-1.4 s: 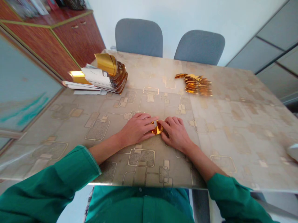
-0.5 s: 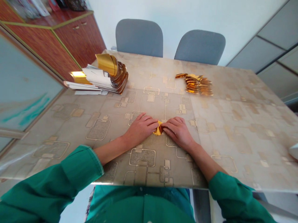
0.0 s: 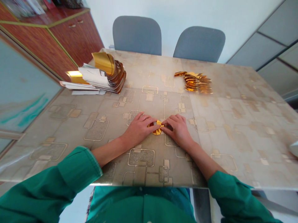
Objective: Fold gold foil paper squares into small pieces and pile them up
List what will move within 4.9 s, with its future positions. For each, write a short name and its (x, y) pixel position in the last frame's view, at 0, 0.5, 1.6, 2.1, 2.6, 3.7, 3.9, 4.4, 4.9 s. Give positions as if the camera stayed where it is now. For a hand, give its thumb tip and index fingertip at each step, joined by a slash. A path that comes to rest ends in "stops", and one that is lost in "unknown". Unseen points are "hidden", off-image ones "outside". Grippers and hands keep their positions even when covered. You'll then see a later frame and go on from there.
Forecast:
folded gold foil piece: (158, 128) (158, 128) (157, 127) (155, 126) (155, 124) stops
left hand: (153, 129)/(159, 127) (154, 128)/(159, 126) (156, 129)/(154, 125) (148, 129)/(150, 129) (149, 128)/(149, 127) (149, 125)/(151, 124) (150, 128)/(158, 126) (143, 127)/(157, 125) (146, 130)/(156, 127)
right hand: (161, 126)/(163, 126) (163, 125)/(160, 123) (159, 131)/(159, 127) (161, 131)/(158, 128) (159, 127)/(158, 127) (159, 122)/(159, 123) (160, 123)/(160, 122) (160, 124)/(155, 121) (160, 124)/(156, 122)

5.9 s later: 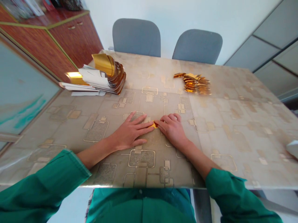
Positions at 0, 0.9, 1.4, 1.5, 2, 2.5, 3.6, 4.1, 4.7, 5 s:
left hand: (147, 140)/(155, 128) (142, 135)/(149, 130) (146, 135)/(153, 130) (147, 132)/(153, 129) (154, 127)/(156, 124) (159, 125)/(159, 126) (157, 127)/(156, 128) (157, 131)/(158, 129) (155, 127)/(155, 127) (153, 124)/(155, 130)
right hand: (157, 125)/(155, 124) (159, 127)/(154, 123) (160, 127)/(155, 124) (158, 128)/(154, 125) (158, 126)/(156, 125) (160, 123)/(159, 126) (158, 126)/(160, 130) (160, 125)/(162, 130) (160, 128)/(163, 131) (162, 128)/(165, 131)

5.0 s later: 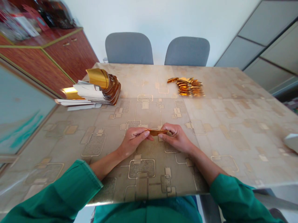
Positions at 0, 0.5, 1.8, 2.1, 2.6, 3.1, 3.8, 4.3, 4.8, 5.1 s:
left hand: (150, 131)/(153, 137) (149, 129)/(149, 131) (155, 132)/(152, 134) (155, 132)/(154, 134) (156, 136)/(153, 128) (154, 136)/(154, 130) (152, 134)/(153, 131) (150, 134)/(153, 129) (151, 134)/(153, 130) (153, 133)/(154, 132)
right hand: (159, 135)/(163, 138) (159, 136)/(159, 135) (153, 135)/(152, 127) (154, 135)/(152, 126) (157, 135)/(153, 129) (157, 134)/(153, 131) (157, 134)/(153, 130) (160, 133)/(156, 130) (160, 133)/(158, 131) (161, 132)/(159, 132)

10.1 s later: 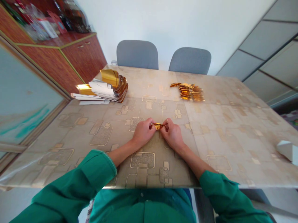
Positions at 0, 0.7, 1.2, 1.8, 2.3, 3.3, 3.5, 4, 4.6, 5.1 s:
folded gold foil piece: (158, 126) (158, 125) (186, 108) (200, 102) stops
gold foil paper square: (109, 77) (109, 77) (109, 77) (109, 77) (109, 77) (109, 77) (109, 77) (110, 72) (107, 76) (98, 73)
left hand: (153, 127)/(156, 126) (155, 127)/(157, 125) (155, 127)/(158, 122) (154, 126)/(157, 124) (153, 126)/(157, 124) (153, 126)/(158, 126) (153, 126)/(158, 126) (116, 80)/(120, 80) (103, 79)/(89, 78) (93, 65)/(79, 65)
right hand: (164, 127)/(163, 127) (163, 126)/(163, 126) (192, 110)/(192, 110) (206, 105)/(206, 105) (205, 102)/(205, 102) (204, 103)/(205, 102) (203, 104)/(205, 102) (210, 107)/(209, 106) (172, 120)/(171, 121) (172, 120)/(171, 120)

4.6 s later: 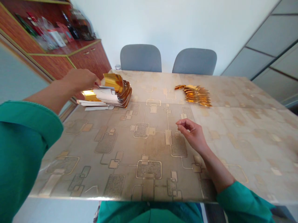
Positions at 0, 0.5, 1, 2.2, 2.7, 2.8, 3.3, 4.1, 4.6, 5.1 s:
gold foil paper square: (111, 81) (103, 79) (153, 104) (164, 132) stops
left hand: (107, 85)/(94, 84) (97, 71)/(84, 71) (141, 120)/(142, 122) (160, 143)/(161, 142) (158, 141)/(162, 129) (158, 141)/(163, 134) (167, 158)/(168, 139) (167, 158)/(168, 139) (167, 161)/(169, 142) (167, 160)/(168, 140)
right hand: (178, 125)/(177, 126) (178, 125)/(177, 126) (175, 129)/(168, 126) (170, 141)/(166, 141) (171, 132)/(173, 139) (170, 132)/(173, 137) (170, 132)/(174, 136) (170, 129)/(175, 134) (169, 129)/(173, 126) (175, 133)/(178, 128)

